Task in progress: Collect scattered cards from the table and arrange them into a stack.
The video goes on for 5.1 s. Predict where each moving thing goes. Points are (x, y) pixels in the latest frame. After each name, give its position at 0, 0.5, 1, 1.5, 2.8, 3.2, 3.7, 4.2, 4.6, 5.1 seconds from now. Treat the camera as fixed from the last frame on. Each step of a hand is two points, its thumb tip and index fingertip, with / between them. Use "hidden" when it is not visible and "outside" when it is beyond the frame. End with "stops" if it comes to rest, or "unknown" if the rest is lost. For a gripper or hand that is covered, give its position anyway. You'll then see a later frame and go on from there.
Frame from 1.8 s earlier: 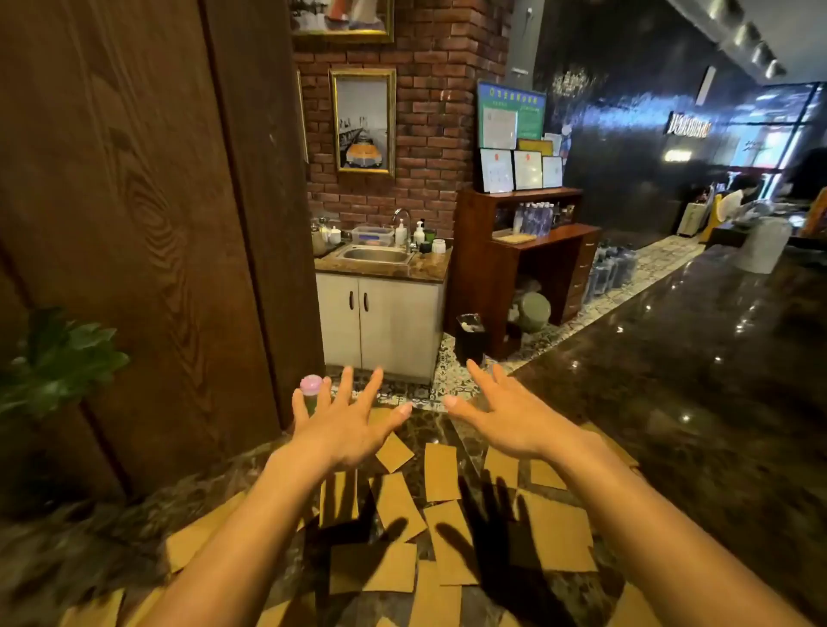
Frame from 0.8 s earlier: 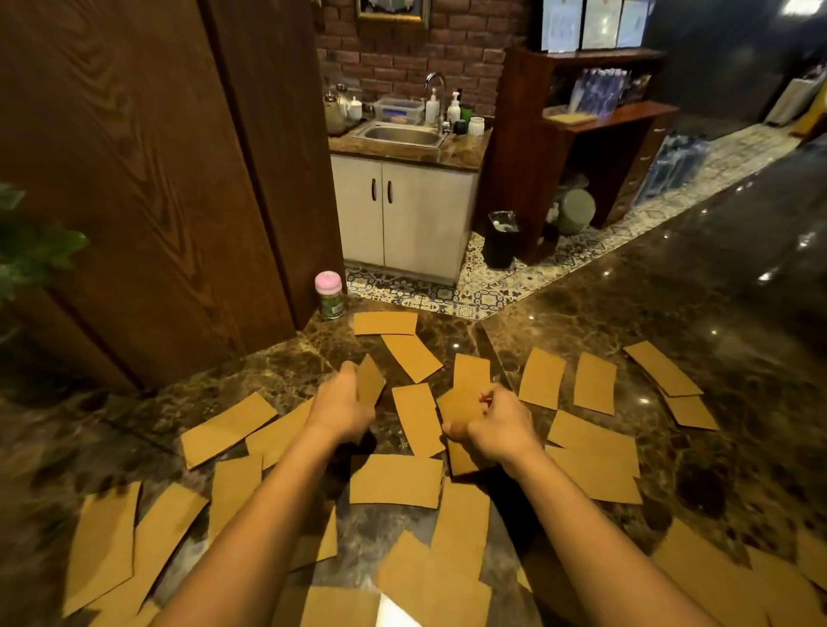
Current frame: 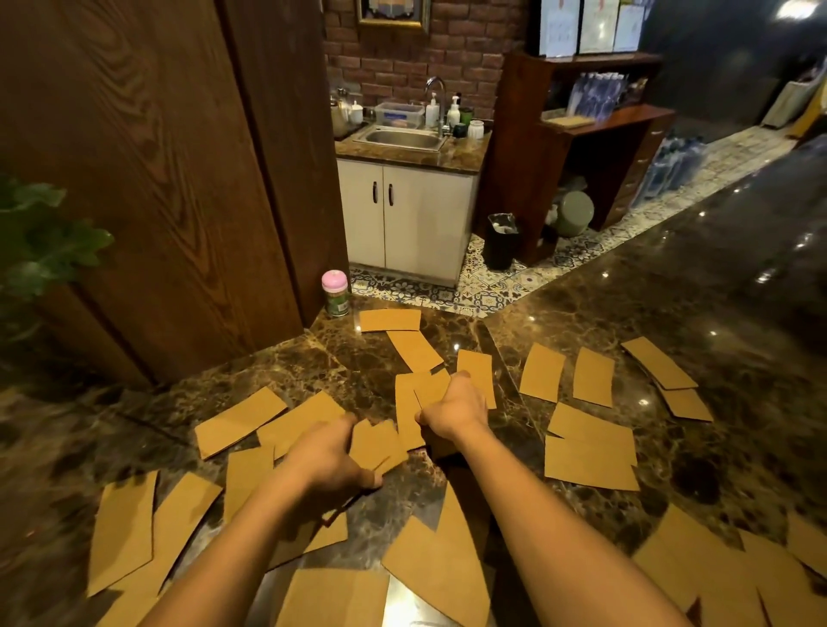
stack of brown cards: (375, 447) (409, 425) (447, 479) (493, 508) (495, 505) (501, 492) (508, 545) (512, 485) (503, 470) (499, 496)
left hand: (385, 477)/(362, 425) (402, 384)/(406, 378) (415, 382)/(459, 398) (491, 465)/(519, 465) (494, 510)/(466, 462) (493, 510)/(470, 470) (521, 589)/(503, 520) (539, 589)/(465, 479) (448, 462)/(471, 440) (492, 485)/(461, 438)
right hand: (419, 413)/(452, 389) (408, 411)/(401, 393) (424, 600)/(442, 482) outside/(482, 481) (551, 503)/(535, 456) (564, 494)/(545, 444) (632, 588)/(563, 577) (580, 424)/(561, 392) (569, 453)/(548, 442) (545, 485)/(514, 450)

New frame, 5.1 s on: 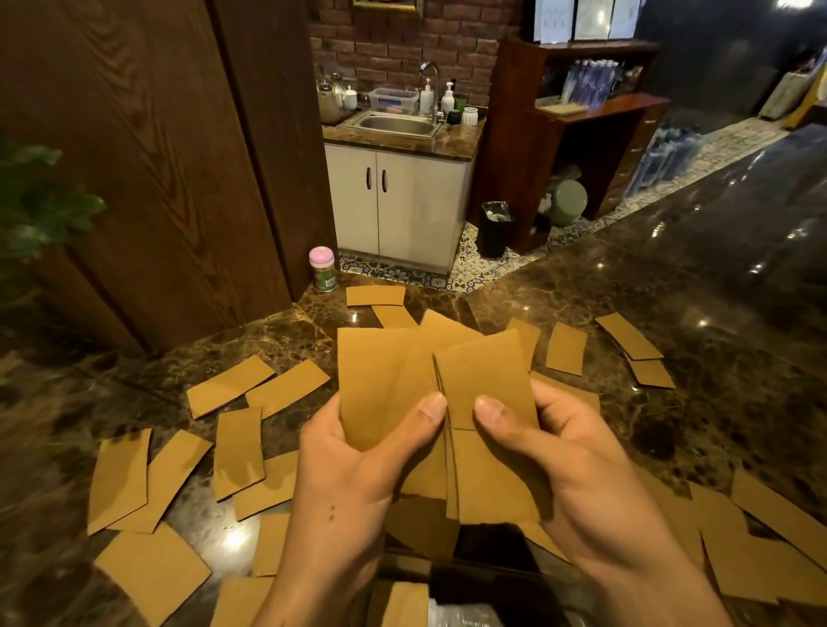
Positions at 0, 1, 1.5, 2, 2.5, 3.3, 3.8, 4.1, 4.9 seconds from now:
stack of brown cards: (442, 414) (476, 408) (450, 407) (461, 416) (409, 428) (440, 420) (408, 422) (415, 424) (409, 436)
brown card: (566, 400) (566, 400) (566, 400) (566, 400) (566, 400) (566, 400) (566, 400) (566, 400) (539, 393)
brown card: (572, 432) (572, 432) (572, 432) (572, 432) (572, 432) (572, 432) (572, 432) (572, 432) (537, 421)
left hand: (436, 404)/(415, 371) (475, 485)/(449, 402) (421, 400)/(425, 386) (426, 408)/(461, 406) (424, 458)/(441, 379) (387, 371)/(418, 391) (415, 382)/(417, 320) (395, 334)/(458, 326) (438, 505)/(417, 414)
right hand: (479, 400)/(456, 375) (516, 351)/(493, 343) (506, 397)/(484, 398) (487, 398)/(459, 378) (519, 538)/(436, 497) (458, 418)/(432, 391) (401, 449)/(454, 338) (384, 539)/(407, 425) (525, 451)/(537, 376)

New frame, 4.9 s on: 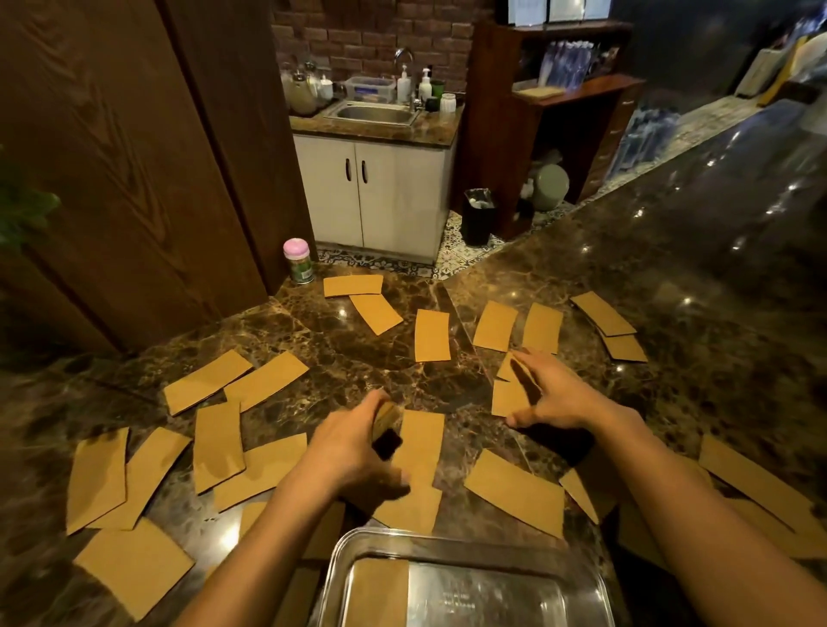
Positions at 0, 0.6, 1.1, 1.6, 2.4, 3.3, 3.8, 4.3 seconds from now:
stack of brown cards: (385, 420) (378, 425) (393, 397) (428, 407) (406, 406) (419, 401) (412, 402) (394, 385)
brown card: (514, 372) (498, 443) (476, 402) hidden hidden hidden hidden hidden
brown card: (512, 399) (495, 451) (463, 391) hidden hidden hidden hidden hidden
brown card: (516, 493) (516, 493) (466, 377) hidden hidden hidden hidden hidden
left hand: (415, 484)/(394, 398) (392, 466)/(405, 392) (434, 413)/(398, 355) (447, 418)/(430, 368) (421, 414)/(400, 361) (441, 437)/(419, 382) (419, 422)/(384, 357) (402, 405)/(370, 349)
right hand: (502, 429)/(514, 356) (493, 482)/(506, 439) (470, 397)/(457, 385) (459, 370)/(460, 350) (502, 340)/(490, 319) (522, 401)/(464, 386) (482, 375)/(520, 311) (469, 488)/(467, 415)

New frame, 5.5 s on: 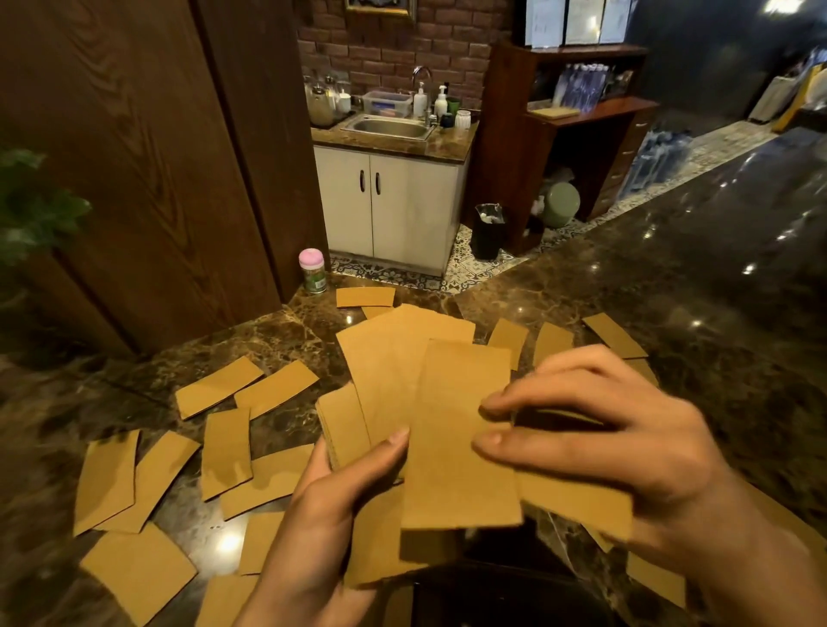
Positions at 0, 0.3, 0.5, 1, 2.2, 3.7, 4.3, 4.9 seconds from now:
stack of brown cards: (413, 433) (405, 421) (423, 430) (407, 414) (413, 438) (439, 446) (459, 419) (448, 427)
left hand: (405, 447)/(402, 396) (429, 461)/(395, 393) (447, 473)/(401, 397) (410, 428)/(387, 395) (403, 443)/(392, 403) (456, 479)/(407, 383) (447, 446)/(415, 370) (436, 471)/(402, 374)
right hand: (513, 466)/(482, 420) (539, 514)/(482, 463) (541, 405)/(527, 368) (535, 343)/(533, 315) (521, 456)/(487, 409) (493, 425)/(469, 395) (504, 402)/(494, 394) (514, 362)/(510, 352)

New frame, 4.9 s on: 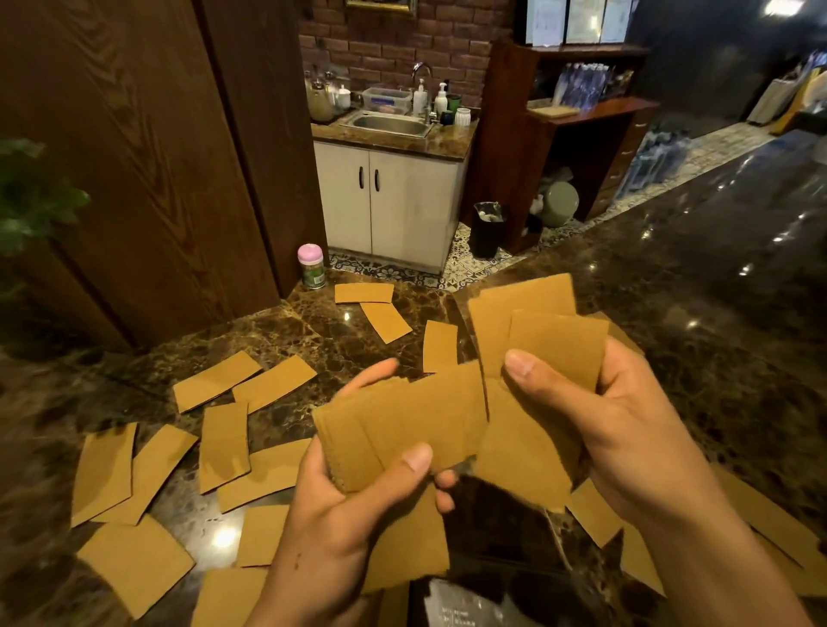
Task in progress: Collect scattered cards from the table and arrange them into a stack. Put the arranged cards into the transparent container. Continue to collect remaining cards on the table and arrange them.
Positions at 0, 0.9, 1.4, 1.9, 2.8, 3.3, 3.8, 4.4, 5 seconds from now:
stack of brown cards: (446, 420) (415, 484) (441, 550) (528, 596) outside outside outside (378, 609) (378, 609)
stack of brown cards: (230, 599) (230, 599) (230, 599) (230, 599) (230, 599) (230, 599) (230, 599) (262, 621) (207, 567)
brown card: (262, 535) (262, 535) (262, 535) (262, 535) (262, 535) (262, 535) (262, 535) (261, 558) (257, 462)
left hand: (433, 463)/(401, 368) (392, 419)/(435, 431) (436, 581)/(496, 512) (317, 606)/(318, 524) outside/(325, 574) outside/(326, 575) outside/(329, 576) outside/(277, 552) (219, 596)/(204, 532)
right hand: (512, 356)/(508, 347) outside/(401, 505) outside/(452, 535) outside/(492, 602) outside/(357, 626) outside/(375, 603) outside/(369, 622) (266, 539)/(290, 500) (248, 489)/(260, 440)

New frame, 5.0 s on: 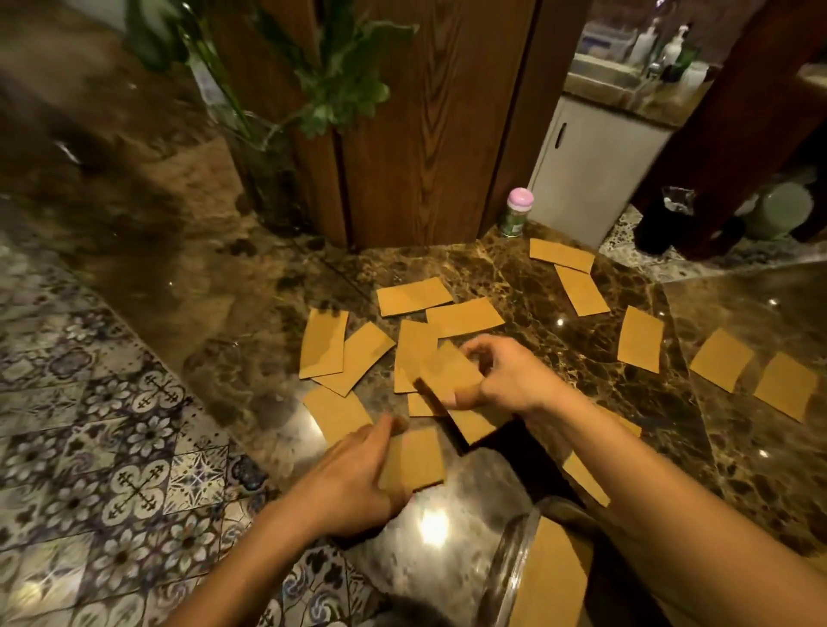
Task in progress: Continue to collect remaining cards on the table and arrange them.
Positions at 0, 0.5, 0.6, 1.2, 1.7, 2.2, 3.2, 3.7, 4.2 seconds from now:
stack of brown cards: (411, 460) (360, 333) (367, 330) (367, 387) (352, 406) (480, 346) hidden hidden hidden
brown card: (459, 388) (422, 351) (435, 344) (447, 376) (469, 330) hidden hidden hidden hidden
brown card: (358, 357) (376, 348) (378, 353) hidden hidden hidden hidden hidden hidden
brown card: (413, 354) (413, 354) (409, 357) (434, 376) hidden hidden hidden hidden hidden
brown card: (426, 405) (426, 405) (426, 405) (445, 398) hidden hidden hidden hidden hidden
brown card: (465, 317) (465, 317) (465, 317) (465, 317) (451, 327) hidden hidden hidden hidden
left hand: (420, 490)/(410, 430) (379, 368)/(323, 323) (377, 367)/(332, 320) (349, 437)/(364, 369) (348, 440)/(346, 386) (492, 307)/(487, 311) unknown
right hand: (450, 409)/(463, 369) (402, 359)/(430, 346) (420, 353)/(430, 337) (460, 396)/(452, 346) (467, 342)/(476, 301) (490, 354)/(469, 323) unknown

